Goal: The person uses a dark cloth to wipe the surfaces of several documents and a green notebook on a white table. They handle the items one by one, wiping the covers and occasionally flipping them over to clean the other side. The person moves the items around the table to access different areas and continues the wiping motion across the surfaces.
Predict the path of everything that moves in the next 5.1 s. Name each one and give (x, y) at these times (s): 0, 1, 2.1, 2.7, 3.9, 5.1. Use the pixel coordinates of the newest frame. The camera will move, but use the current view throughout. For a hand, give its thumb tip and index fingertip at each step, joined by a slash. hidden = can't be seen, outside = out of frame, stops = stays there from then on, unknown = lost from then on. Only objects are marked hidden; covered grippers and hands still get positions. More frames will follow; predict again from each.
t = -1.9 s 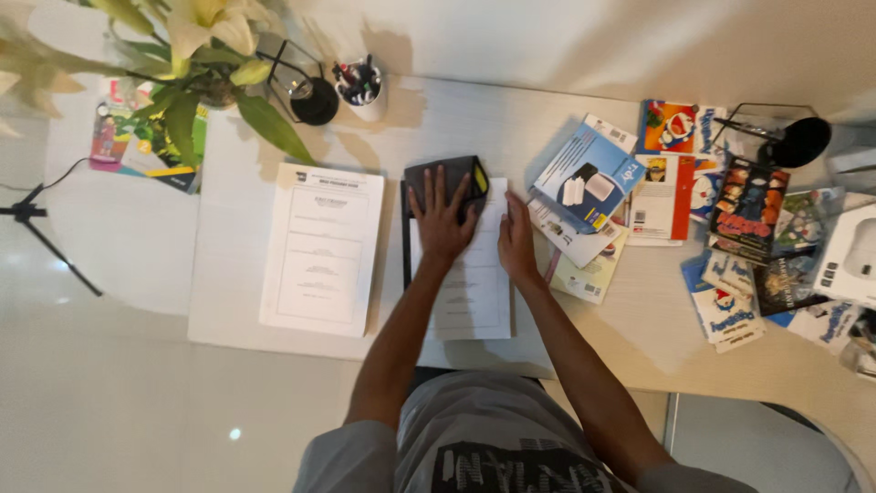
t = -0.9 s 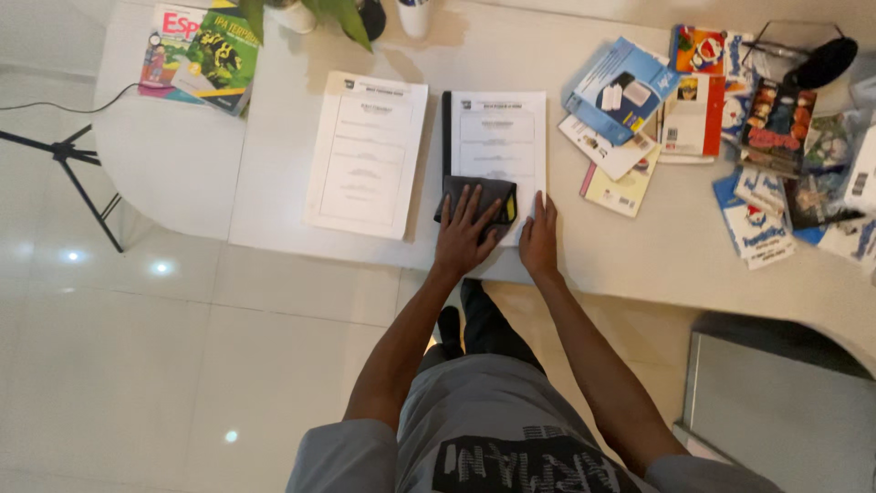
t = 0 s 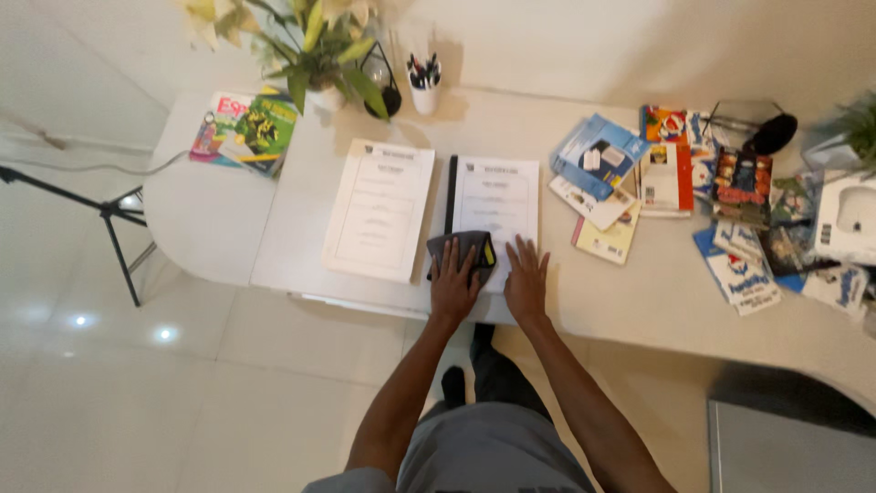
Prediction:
dark grey and yellow cloth: (461, 255) (485, 181) (458, 196) (453, 228) (483, 255) (489, 197)
left hand: (477, 272)/(471, 245) (503, 198)/(498, 172) (478, 209)/(467, 186) (471, 248)/(465, 221) (503, 280)/(503, 252) (507, 217)/(507, 192)
right hand: (514, 275)/(509, 244) (520, 212)/(523, 184) (513, 231)/(517, 201) (512, 254)/(522, 227) (523, 283)/(523, 264) (518, 222)/(523, 202)

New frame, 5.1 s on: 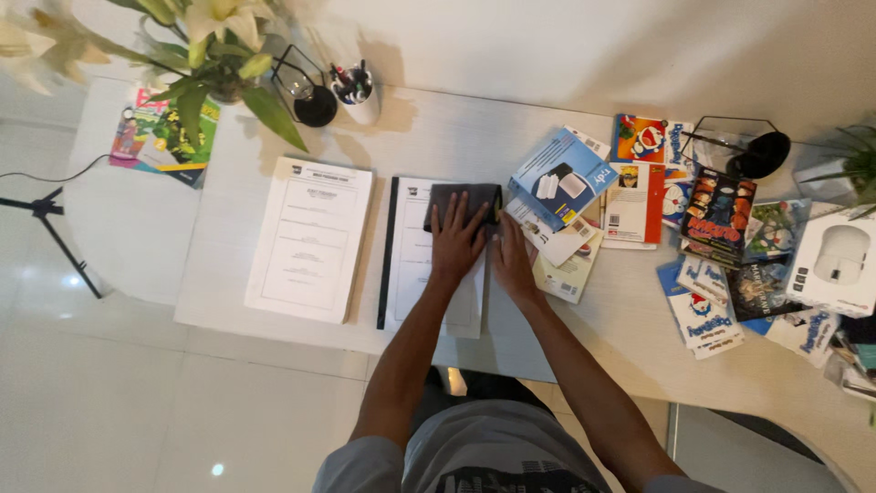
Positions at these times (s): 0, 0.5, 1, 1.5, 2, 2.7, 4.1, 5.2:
dark grey and yellow cloth: (464, 207) (467, 258) (455, 292) (417, 265) (410, 202) (455, 188) (410, 284) (407, 196)
left hand: (484, 230)/(485, 202) (490, 286)/(491, 257) (475, 317)/(475, 291) (439, 285)/(428, 256) (428, 218)/(410, 190) (477, 193)/(473, 181) (426, 294)/(415, 266) (418, 203)/(396, 178)
right hand: (495, 237)/(502, 213) (491, 274)/(497, 253) (477, 311)/(483, 288) (468, 295)/(471, 274) (452, 255)/(465, 223) (469, 242)/(473, 218) (486, 288)/(518, 264) (436, 259)/(450, 218)

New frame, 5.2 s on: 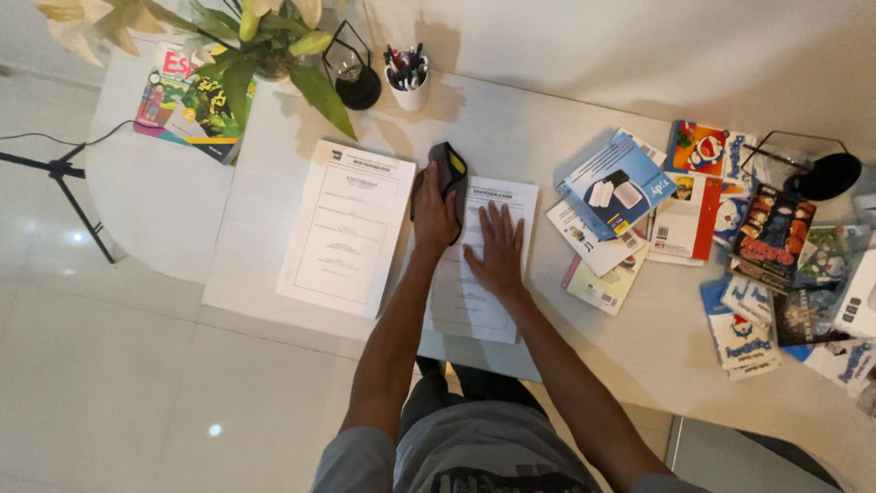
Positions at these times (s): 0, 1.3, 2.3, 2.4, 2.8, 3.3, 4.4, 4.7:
dark grey and yellow cloth: (442, 182) (432, 295) (510, 300) (508, 291) (510, 236) (480, 199) (468, 223) (505, 242)
bound notebook with white front, green back and black spine: (480, 257) (480, 257) (480, 257) (480, 257) (480, 257) (480, 257) (496, 256) (509, 270)
left hand: (453, 190)/(432, 162) (438, 319)/(445, 299) (536, 311)/(543, 289) (537, 302)/(545, 275) (539, 235)/(536, 222) (481, 186)/(473, 179) (481, 236)/(463, 211) (507, 240)/(506, 210)
right hand: (465, 249)/(484, 208) (501, 320)/(520, 295) (552, 270)/(548, 259) (552, 265)/(546, 254) (552, 253)/(562, 233) (510, 243)/(535, 226) (526, 244)/(526, 235) (529, 246)/(548, 229)

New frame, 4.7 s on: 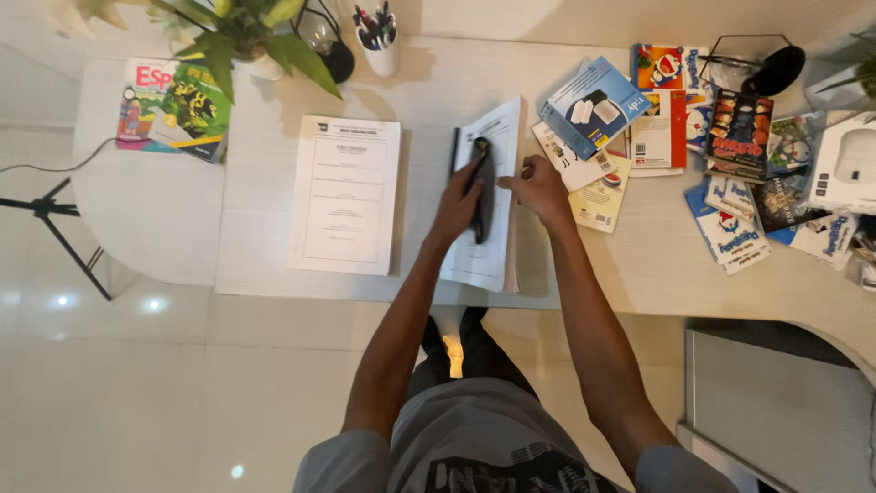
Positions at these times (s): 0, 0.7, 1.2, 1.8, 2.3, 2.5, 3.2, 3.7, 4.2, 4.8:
dark grey and yellow cloth: (480, 185) (466, 183) (428, 171) (422, 169) (418, 155) (435, 157) (447, 156) (433, 164) (459, 202) (443, 249)
bound notebook with white front, green back and black spine: (483, 199) (483, 232) (453, 222) (472, 209) (468, 213) (463, 213) (466, 201) stops
left hand: (481, 181)/(476, 157) (494, 185)/(484, 159) (464, 193)/(436, 156) (449, 185)/(428, 164) (412, 174)/(410, 146) (440, 171)/(443, 141) (483, 167)/(469, 140) (462, 171)/(454, 150) (486, 218)/(485, 195) (467, 267)/(466, 242)
right hand: (501, 183)/(518, 168) (472, 205)/(493, 187) (436, 233)/(461, 192) (512, 207)/(508, 202) (503, 208)/(517, 181) (496, 205)/(509, 174) (501, 210)/(503, 173) (503, 205)/(512, 173) (507, 232)/(513, 205) (500, 263)/(517, 237)

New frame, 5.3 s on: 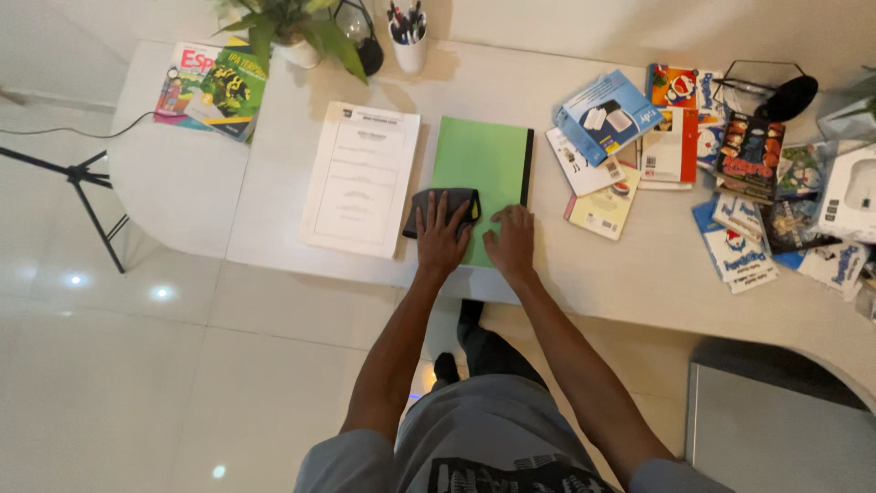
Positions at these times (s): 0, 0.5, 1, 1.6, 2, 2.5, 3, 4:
dark grey and yellow cloth: (442, 211) (433, 170) (427, 147) (428, 164) (431, 211) (451, 232) (461, 193) (493, 131)
left hand: (469, 227)/(466, 200) (459, 185)/(452, 157) (448, 156)/(436, 129) (447, 174)/(430, 149) (454, 223)/(439, 195) (472, 255)/(480, 227) (486, 215)/(491, 186) (518, 151)/(520, 123)
right hand: (490, 233)/(496, 221) (483, 188)/(486, 174) (480, 182)/(488, 153) (491, 201)/(494, 171) (489, 243)/(497, 213) (487, 265)/(491, 235) (495, 218)/(504, 193) (525, 171)/(540, 144)

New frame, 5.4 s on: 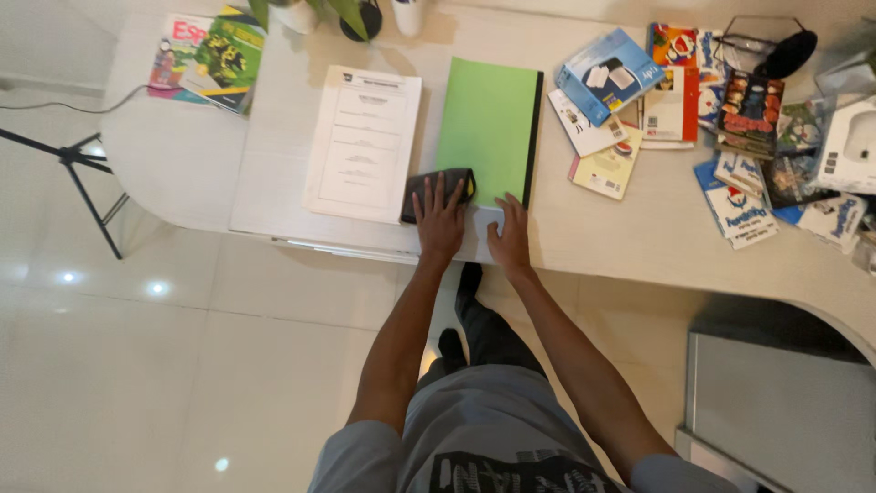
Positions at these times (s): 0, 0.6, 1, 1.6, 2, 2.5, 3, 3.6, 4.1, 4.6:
dark grey and yellow cloth: (438, 193) (443, 161) (441, 130) (466, 123) (478, 105) (454, 120) (451, 172) (448, 188) (449, 145) (440, 103)
left hand: (462, 206)/(461, 179) (468, 173)/(463, 144) (465, 143)/(459, 111) (493, 147)/(497, 113) (504, 120)/(505, 88) (480, 135)/(475, 103) (478, 190)/(477, 158) (475, 202)/(475, 174) (474, 159)/(471, 129) (465, 112)/(456, 83)
right hand: (495, 223)/(498, 200) (488, 187)/(489, 167) (490, 150)/(495, 123) (501, 142)/(505, 113) (518, 142)/(525, 119) (516, 163)/(525, 132) (511, 194)/(518, 163) (496, 205)/(506, 185) (498, 167)/(501, 145) (501, 123)/(506, 99)

